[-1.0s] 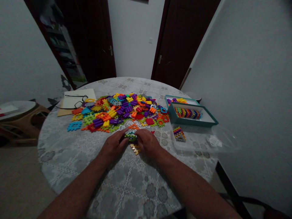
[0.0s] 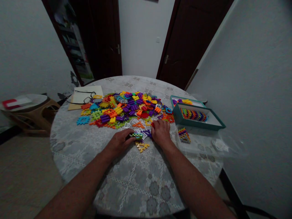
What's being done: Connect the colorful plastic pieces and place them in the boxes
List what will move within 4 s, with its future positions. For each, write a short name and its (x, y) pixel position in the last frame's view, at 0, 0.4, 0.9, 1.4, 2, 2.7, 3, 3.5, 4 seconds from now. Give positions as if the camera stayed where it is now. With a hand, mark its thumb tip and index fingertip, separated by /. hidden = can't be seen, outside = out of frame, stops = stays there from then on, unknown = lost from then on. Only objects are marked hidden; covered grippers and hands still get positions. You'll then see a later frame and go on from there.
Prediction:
right hand: (153, 127)/(153, 123) (156, 126)/(155, 126) (159, 124)/(156, 122) (146, 135)/(145, 135) (146, 137)/(144, 137) (159, 126)/(158, 125) (145, 135)/(143, 136) (142, 134)/(141, 138) (138, 139)/(137, 135)

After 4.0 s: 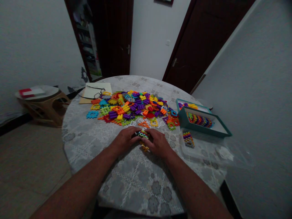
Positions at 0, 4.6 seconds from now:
stack of green, white and multicolored plastic squares: (142, 134) (192, 118)
right hand: (143, 138)/(142, 134) (194, 116)/(193, 115)

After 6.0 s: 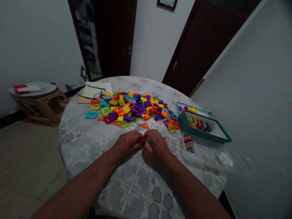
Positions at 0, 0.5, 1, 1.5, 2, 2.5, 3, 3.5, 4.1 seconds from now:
yellow square plastic frame piece: hidden hidden hidden (155, 134) (155, 128) hidden hidden hidden hidden
left hand: (142, 143)/(143, 141) (142, 139)/(144, 132) (142, 140)/(143, 139) (145, 141)/(144, 140) (144, 140)/(145, 139) (142, 139)/(145, 136) (142, 138)/(143, 136) (141, 138)/(143, 134) (140, 138)/(142, 130)
right hand: (147, 141)/(143, 138) (150, 135)/(147, 133) (147, 137)/(142, 136) (154, 138)/(155, 134) (160, 129)/(156, 128) (151, 137)/(151, 136) (151, 138)/(149, 136) (151, 138)/(148, 138) (149, 140)/(147, 139)

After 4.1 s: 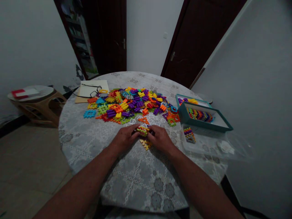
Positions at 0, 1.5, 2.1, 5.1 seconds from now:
stack of red, green and yellow plastic squares: (143, 131) (142, 131) (144, 132) (195, 113)
left hand: (139, 133)/(141, 125) (141, 134)/(143, 131) (141, 134)/(142, 130) (141, 132)/(141, 133)
right hand: (149, 134)/(146, 134) (150, 131)/(145, 122) (153, 128)/(149, 126) (197, 115)/(195, 116)

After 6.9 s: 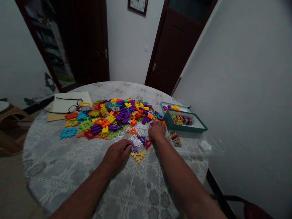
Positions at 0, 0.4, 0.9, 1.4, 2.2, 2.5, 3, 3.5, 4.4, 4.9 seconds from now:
orange and red square plastic pieces: hidden hidden hidden (140, 141) (132, 145) (130, 144) (130, 144) (130, 145) (132, 145) (132, 148)
left hand: (131, 146)/(133, 147) (131, 146)/(132, 147) (131, 145)/(132, 146) (132, 145)/(131, 139) (130, 146)/(130, 144) (129, 146)/(129, 145) (130, 146)/(129, 145) (131, 145)/(129, 145) (128, 143)/(127, 145) (129, 149)/(128, 151)
right hand: (151, 126)/(154, 123) (148, 133)/(150, 130) (154, 131)/(149, 125) (145, 139)/(138, 133) (136, 147)/(127, 142) (134, 147)/(127, 141) (133, 147)/(126, 140) (131, 145)/(127, 140) (138, 141)/(133, 138) (133, 133)/(129, 133)

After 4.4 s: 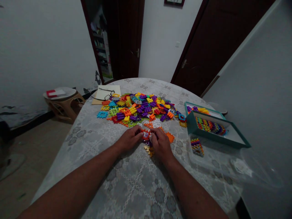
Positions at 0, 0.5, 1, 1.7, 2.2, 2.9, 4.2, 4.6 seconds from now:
orange and red square plastic pieces: (146, 136) (146, 139) (142, 142) (139, 133) (138, 132) stops
purple square plastic piece: hidden hidden (133, 120) (176, 132) (163, 118) (161, 118) (155, 117) (164, 124)
left hand: (144, 134)/(143, 136) (144, 139)/(143, 141) (137, 142)/(139, 142) (135, 132)/(137, 130) (135, 132)/(136, 129) (135, 132)/(136, 131) stops
right hand: (153, 135)/(148, 131) (150, 126)/(145, 125) (134, 123)/(131, 118) (171, 131)/(173, 129) (166, 123)/(164, 122) (160, 119)/(161, 116) (152, 118)/(153, 119) (141, 125)/(143, 121)

